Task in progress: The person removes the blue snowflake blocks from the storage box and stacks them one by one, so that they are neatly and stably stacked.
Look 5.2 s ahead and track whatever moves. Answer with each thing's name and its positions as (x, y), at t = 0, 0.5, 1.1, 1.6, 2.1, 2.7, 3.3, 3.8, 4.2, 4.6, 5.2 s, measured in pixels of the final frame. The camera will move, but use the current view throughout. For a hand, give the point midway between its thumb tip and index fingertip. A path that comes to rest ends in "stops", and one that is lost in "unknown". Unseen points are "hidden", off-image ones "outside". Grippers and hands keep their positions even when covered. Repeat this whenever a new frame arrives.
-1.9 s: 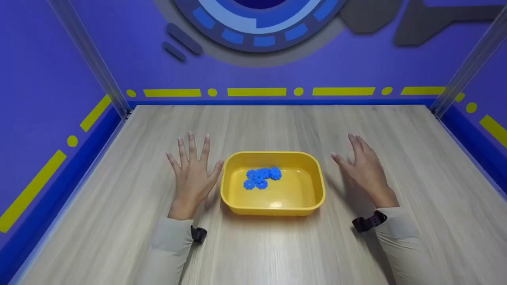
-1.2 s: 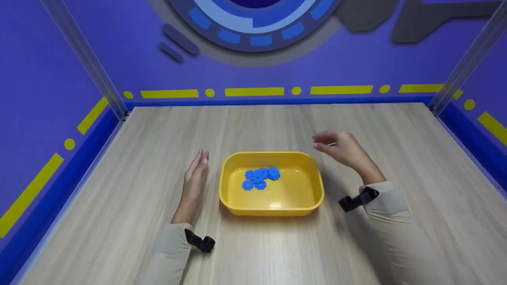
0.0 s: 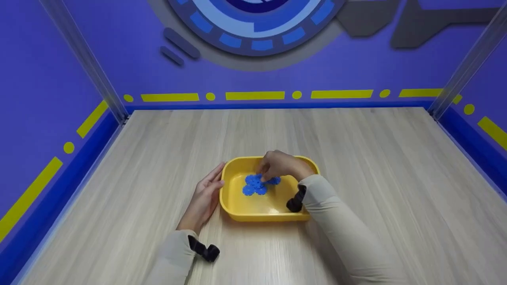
blue snowflake block: (257, 184) (257, 186) (259, 186) (263, 184) (269, 178) (288, 167) (312, 160) (329, 167) (336, 172) (342, 176) (342, 177)
right hand: (263, 179) (260, 188) (264, 188) (267, 184) (275, 176) (291, 166) (317, 160) (333, 167) (342, 171) (347, 176) (346, 175)

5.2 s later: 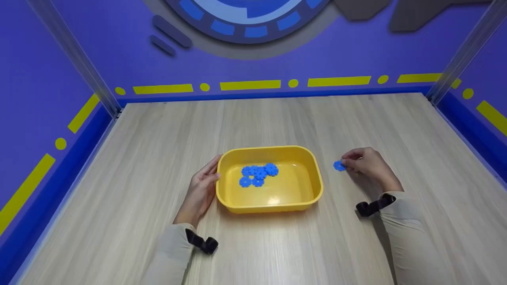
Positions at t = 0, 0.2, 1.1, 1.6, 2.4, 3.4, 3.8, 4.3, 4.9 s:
blue snowflake block: (271, 169) (271, 169) (271, 169) (271, 169) (271, 169) (270, 172) (269, 172) (273, 170) (283, 159)
right hand: (344, 164) (344, 163) (323, 145) (296, 149) (272, 168) (272, 176) (273, 174) (275, 169) (284, 158)

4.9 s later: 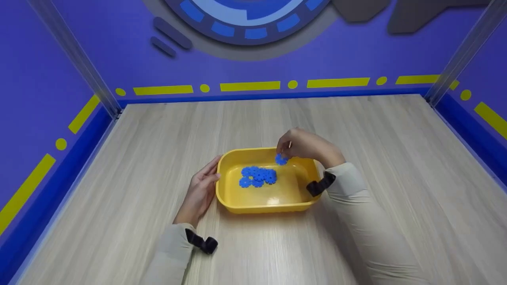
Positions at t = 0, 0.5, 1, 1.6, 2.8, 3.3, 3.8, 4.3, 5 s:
blue snowflake block: (282, 159) (294, 153) (315, 150) (331, 157) (339, 165) stops
right hand: (283, 158) (298, 153) (319, 150) (336, 156) (344, 166) (344, 166) (339, 156) (319, 149) (284, 161)

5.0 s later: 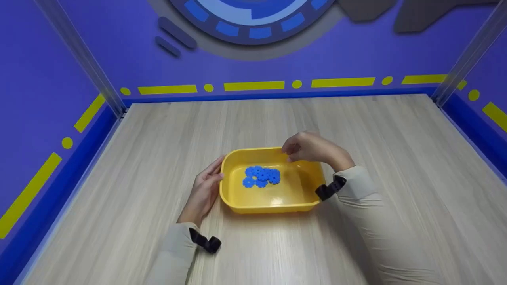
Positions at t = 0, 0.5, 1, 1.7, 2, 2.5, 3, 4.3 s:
blue snowflake block: (274, 179) (274, 179) (274, 179) (273, 178) (274, 179) (274, 176) (278, 168) (318, 156)
right hand: (288, 161) (277, 173) (274, 181) (276, 181) (276, 180) (277, 174) (280, 166) (322, 154)

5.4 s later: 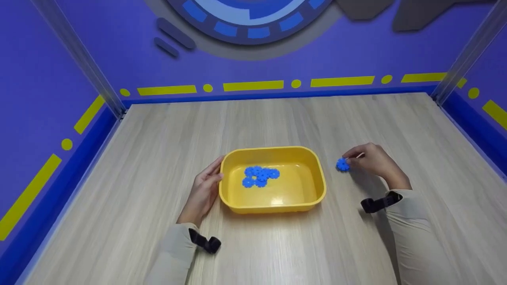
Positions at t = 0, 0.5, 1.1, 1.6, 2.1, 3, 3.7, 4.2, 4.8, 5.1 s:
right hand: (348, 163) (349, 164) (350, 162) (340, 152) (319, 147) (276, 165) (265, 176) (266, 179) (269, 177) (270, 172)

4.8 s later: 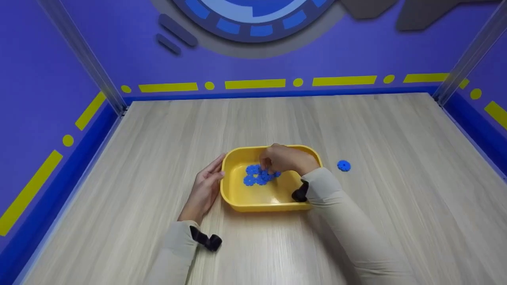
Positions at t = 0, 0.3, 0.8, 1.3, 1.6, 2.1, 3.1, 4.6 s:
blue snowflake block: (265, 176) (267, 173) (273, 166) (289, 157) (302, 153) (317, 151) (342, 161) (343, 165)
right hand: (270, 175) (271, 170) (276, 164) (293, 156) (305, 153) (323, 151) (348, 161) (349, 156)

